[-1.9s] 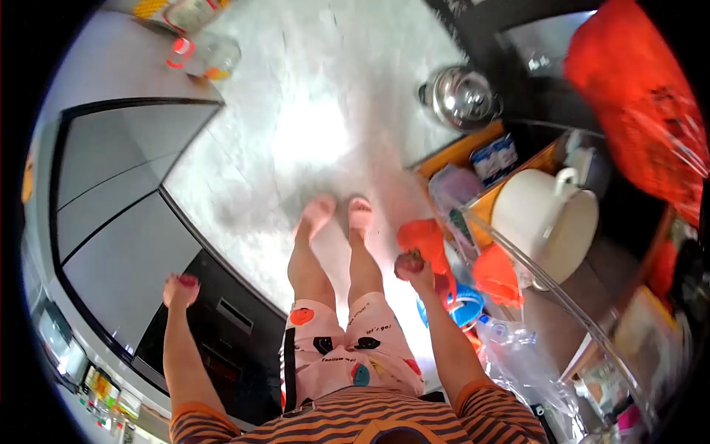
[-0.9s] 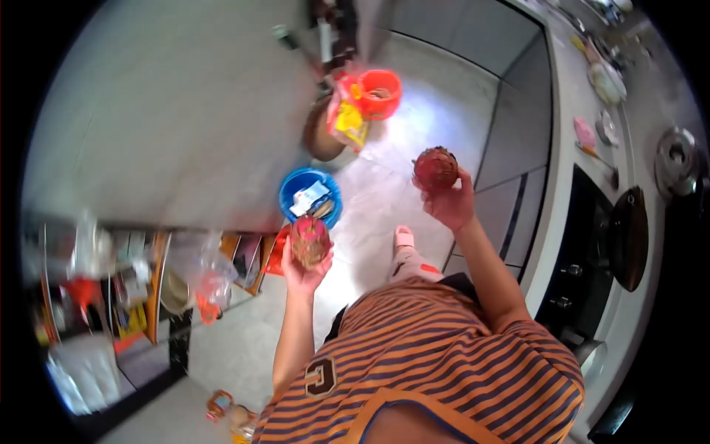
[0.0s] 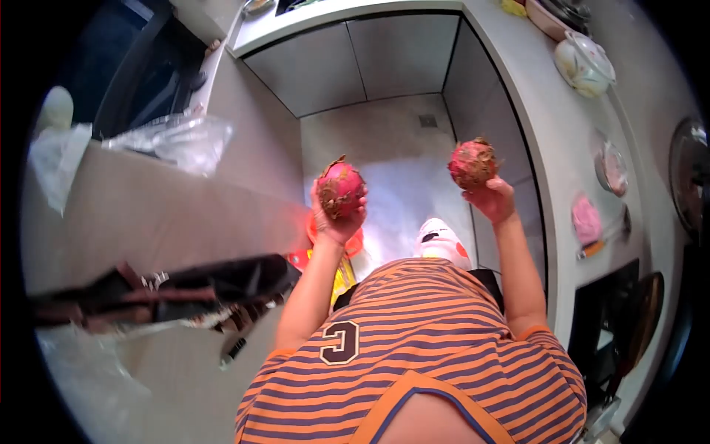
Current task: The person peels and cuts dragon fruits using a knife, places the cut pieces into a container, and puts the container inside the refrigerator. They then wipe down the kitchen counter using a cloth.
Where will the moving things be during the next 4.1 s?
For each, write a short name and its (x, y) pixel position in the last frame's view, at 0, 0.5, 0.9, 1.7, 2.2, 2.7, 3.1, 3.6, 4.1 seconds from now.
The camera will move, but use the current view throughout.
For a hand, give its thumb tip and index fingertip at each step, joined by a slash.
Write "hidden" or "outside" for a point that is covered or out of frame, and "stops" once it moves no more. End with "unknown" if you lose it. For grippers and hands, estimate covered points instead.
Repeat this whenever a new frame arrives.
bright pink dragon fruit: (339, 189) (329, 31) outside outside outside outside outside stops
darker red dragon fruit: (473, 164) (420, 24) outside (394, 12) stops
left hand: (312, 181)/(354, 176) (307, 25)/(337, 26) outside outside outside outside outside outside outside
right hand: (491, 183)/(471, 156) (418, 12)/(418, 2) outside outside outside outside outside unknown

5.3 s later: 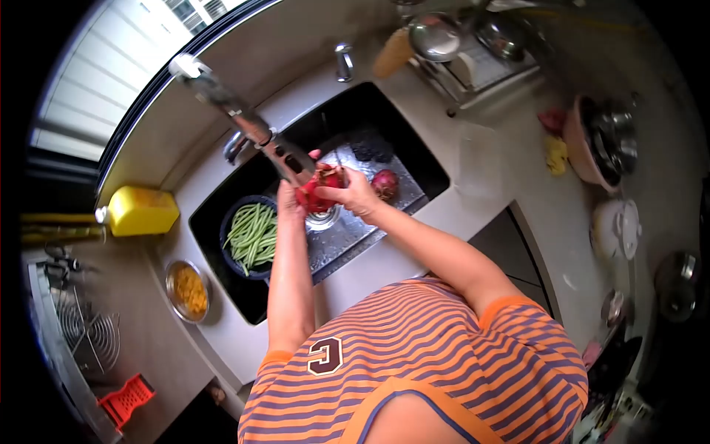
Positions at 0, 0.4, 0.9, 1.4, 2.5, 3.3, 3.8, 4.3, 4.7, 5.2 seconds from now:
bright pink dragon fruit: (319, 189) (347, 191) (328, 209) (361, 236) (401, 243) (382, 232) (333, 219) (342, 216) stops
small paring knife: hidden hidden (355, 169) (397, 214) (412, 240) (400, 194) (370, 186) (345, 184) (351, 187) (351, 180)
left hand: (290, 162)/(315, 153) (262, 158)/(241, 146) (322, 197)/(328, 194) (368, 240)/(352, 223) (405, 258)/(391, 230) (393, 249)/(375, 214) (351, 226)/(328, 211) (353, 229)/(331, 201) (356, 233)/(332, 200) (357, 239)/(343, 198)
right hand: (316, 188)/(318, 168) (347, 185)/(351, 181) (361, 175)/(358, 191) (411, 233)/(417, 229) (429, 260)/(429, 254) (388, 219)/(402, 218) (361, 192)/(363, 200) (355, 204)/(356, 197) (360, 207)/(362, 214) (364, 207)/(359, 209)

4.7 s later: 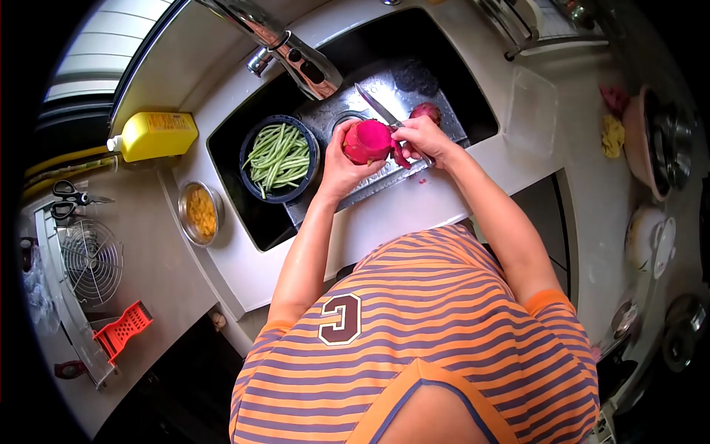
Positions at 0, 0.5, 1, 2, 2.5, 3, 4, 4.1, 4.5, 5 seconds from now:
bright pink dragon fruit: (367, 142) (372, 142) (375, 147) (378, 117) (380, 113) (379, 118) (369, 120) (370, 121) (377, 124) (378, 132)
small paring knife: (385, 112) (385, 103) (396, 97) (420, 125) (413, 115) (418, 109) (405, 96) (397, 98) (410, 98) (407, 87)
left hand: (384, 164)/(361, 123) (383, 170)/(374, 121) (359, 175)/(392, 116) (391, 137)/(365, 104) (398, 129)/(366, 98) (383, 117)/(368, 107) (346, 113)/(368, 101) (349, 113)/(372, 101) (355, 111)/(379, 103) (356, 120)/(380, 114)
right hand: (393, 135)/(394, 144) (396, 135)/(391, 137) (394, 125)/(393, 129) (404, 115)/(405, 125) (403, 116)/(402, 120) (402, 115)/(398, 118) (393, 124)/(399, 124) (388, 129)/(390, 127) (398, 122)/(396, 121) (401, 109)/(400, 115)

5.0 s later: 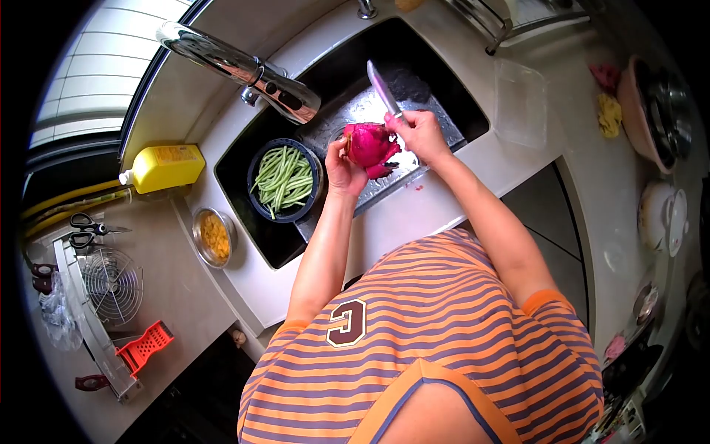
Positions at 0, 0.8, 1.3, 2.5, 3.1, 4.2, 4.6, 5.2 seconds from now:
bright pink dragon fruit: (367, 145) (344, 142) (352, 139) (355, 143) (352, 147) (348, 142) (346, 144) (356, 141)
small paring knife: (389, 99) (390, 150) (360, 141) (384, 120) (378, 113) (365, 136) (381, 121) (386, 110)
left hand: (344, 137)/(368, 128) (317, 142)/(340, 123) (333, 131)/(347, 121) (329, 142)/(353, 124) (323, 142)/(344, 127) (322, 139)/(345, 121) (316, 145)/(336, 127) (328, 136)/(352, 120)
right hand: (386, 121)/(388, 127) (392, 155)/(392, 139) (380, 166)/(378, 142) (371, 149)/(376, 146) (380, 139)/(376, 134) (388, 153)/(385, 132) (388, 143)/(387, 148) (375, 144)/(377, 142)

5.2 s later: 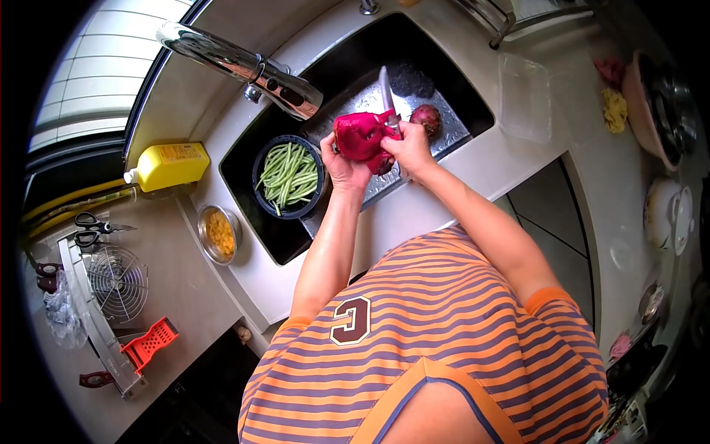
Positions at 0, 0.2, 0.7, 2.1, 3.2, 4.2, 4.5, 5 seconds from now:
bright pink dragon fruit: (359, 137) (365, 131) (414, 105) (431, 107) (374, 117) (389, 117) (368, 126) (353, 133)
small paring knife: (389, 105) (403, 102) (458, 90) (474, 92) (420, 92) (427, 85) (399, 81) (383, 88)
left hand: (332, 131)/(356, 116) (337, 125)/(361, 112) (296, 107)/(271, 107) (296, 145)/(290, 149) (400, 120)/(353, 100) (328, 145)/(312, 138) (383, 125)/(365, 112) (361, 131)/(349, 116)
right hand: (379, 139)/(381, 137) (389, 129)/(388, 123) (437, 111)/(437, 111) (452, 113)/(452, 110) (405, 125)/(404, 112) (411, 115)/(413, 108) (390, 125)/(385, 118) (380, 116)/(378, 117)

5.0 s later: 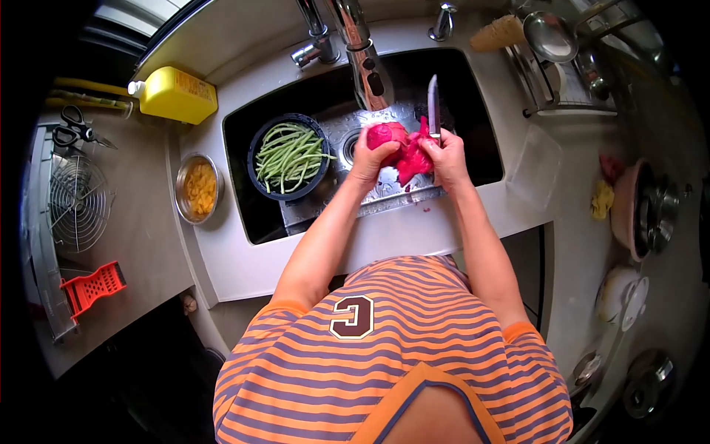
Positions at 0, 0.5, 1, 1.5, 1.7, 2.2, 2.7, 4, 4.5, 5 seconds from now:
bright pink dragon fruit: (387, 141) (385, 144) (389, 151) (397, 152) (395, 153) (339, 140) (288, 189) (338, 159) (332, 152) (322, 154)
small paring knife: (434, 113) (405, 123) (434, 122) (436, 114) (441, 112) (433, 132) (323, 141) (344, 168) (358, 163) (328, 146)
pink dragon fruit peel: (414, 158) (401, 182) (410, 186) (418, 181) (422, 182) (427, 161) (394, 173) stops
left hand: (398, 142)/(387, 124) (400, 161)/(380, 121) (384, 155)/(393, 129) (386, 145)/(399, 133) (376, 146)/(394, 132) (320, 129)/(345, 129) (268, 187)/(296, 173) (311, 156)/(334, 141) (323, 146)/(331, 133) (286, 155)/(327, 129)
right hand: (420, 137)/(417, 136) (400, 148)/(403, 144) (415, 145)/(413, 144) (423, 140)/(419, 142) (430, 143)/(430, 148) (428, 153)/(431, 155) (334, 162)/(340, 161) (363, 190)/(375, 187) (355, 168)/(368, 168) (341, 168)/(352, 171)

